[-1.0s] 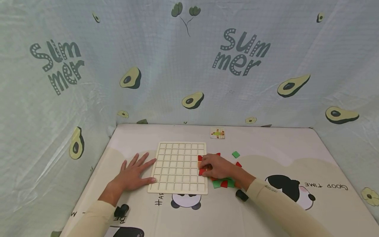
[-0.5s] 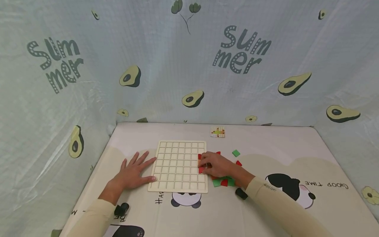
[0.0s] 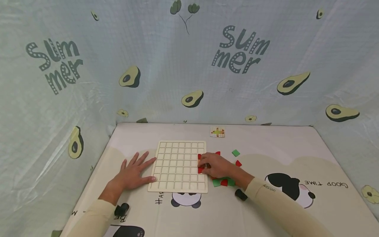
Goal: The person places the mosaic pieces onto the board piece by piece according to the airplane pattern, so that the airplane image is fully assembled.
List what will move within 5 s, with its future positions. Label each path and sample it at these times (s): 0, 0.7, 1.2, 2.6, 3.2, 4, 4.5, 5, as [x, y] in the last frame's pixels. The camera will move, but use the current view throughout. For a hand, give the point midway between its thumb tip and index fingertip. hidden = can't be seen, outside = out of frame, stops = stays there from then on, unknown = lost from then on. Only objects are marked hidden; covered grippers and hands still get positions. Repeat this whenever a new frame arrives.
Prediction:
orange square mosaic piece: hidden [211, 169] [211, 169] [210, 165] [208, 164] [204, 164] [201, 163] [200, 163]
right hand: [197, 170] [209, 166] [210, 169] [208, 167] [206, 167] [202, 166] [199, 166] [198, 166]

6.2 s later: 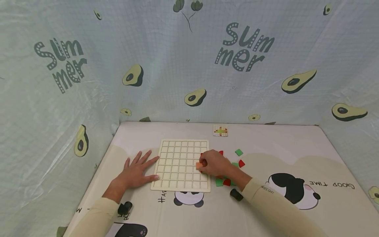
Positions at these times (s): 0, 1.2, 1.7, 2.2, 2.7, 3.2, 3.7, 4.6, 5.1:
orange square mosaic piece: hidden [227, 161] [227, 161] [226, 161] [226, 161] [226, 161] [225, 160] [216, 161] [211, 163]
right hand: [197, 168] [195, 170] [196, 170] [211, 164] [224, 161] [225, 161] [224, 161] [215, 162] [210, 164]

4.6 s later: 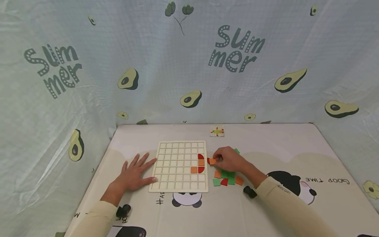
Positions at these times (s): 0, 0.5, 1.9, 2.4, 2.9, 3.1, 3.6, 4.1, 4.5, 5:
orange square mosaic piece: [213, 161] [208, 163] [201, 162] [199, 163] [197, 164] [197, 164] stops
right hand: [212, 162] [207, 164] [200, 164] [200, 164] [198, 165] [197, 165] [195, 164] stops

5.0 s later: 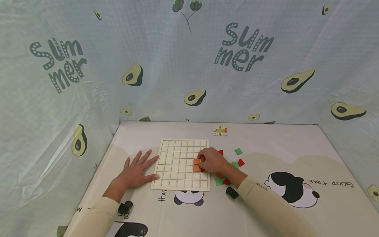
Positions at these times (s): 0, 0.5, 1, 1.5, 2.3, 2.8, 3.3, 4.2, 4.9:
green square mosaic piece: hidden hidden hidden hidden [233, 173] [233, 173] [234, 173] [230, 170] [222, 168]
right hand: [195, 163] [195, 162] [194, 162] [202, 161] [223, 167] [231, 170] [233, 172] [229, 170] [220, 170]

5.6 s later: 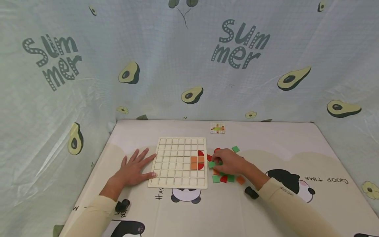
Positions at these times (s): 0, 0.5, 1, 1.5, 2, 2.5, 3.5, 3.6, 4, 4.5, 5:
green square mosaic piece: [211, 165] [207, 163] [204, 163] [201, 162] [198, 161] [194, 160] [188, 159] stops
right hand: [210, 166] [206, 165] [203, 165] [200, 163] [197, 162] [193, 161] [187, 159] [187, 159] [186, 159] [187, 158] [201, 153]

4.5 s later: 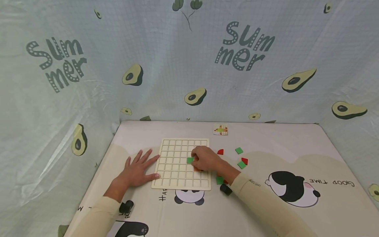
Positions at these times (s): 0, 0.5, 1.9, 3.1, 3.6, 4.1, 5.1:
green square mosaic piece: [239, 151] [239, 151] [238, 151] [225, 157] [217, 160] [209, 163] [198, 166]
right hand: [190, 159] [205, 154] [237, 152] [224, 158] [216, 161] [208, 165] [197, 169]

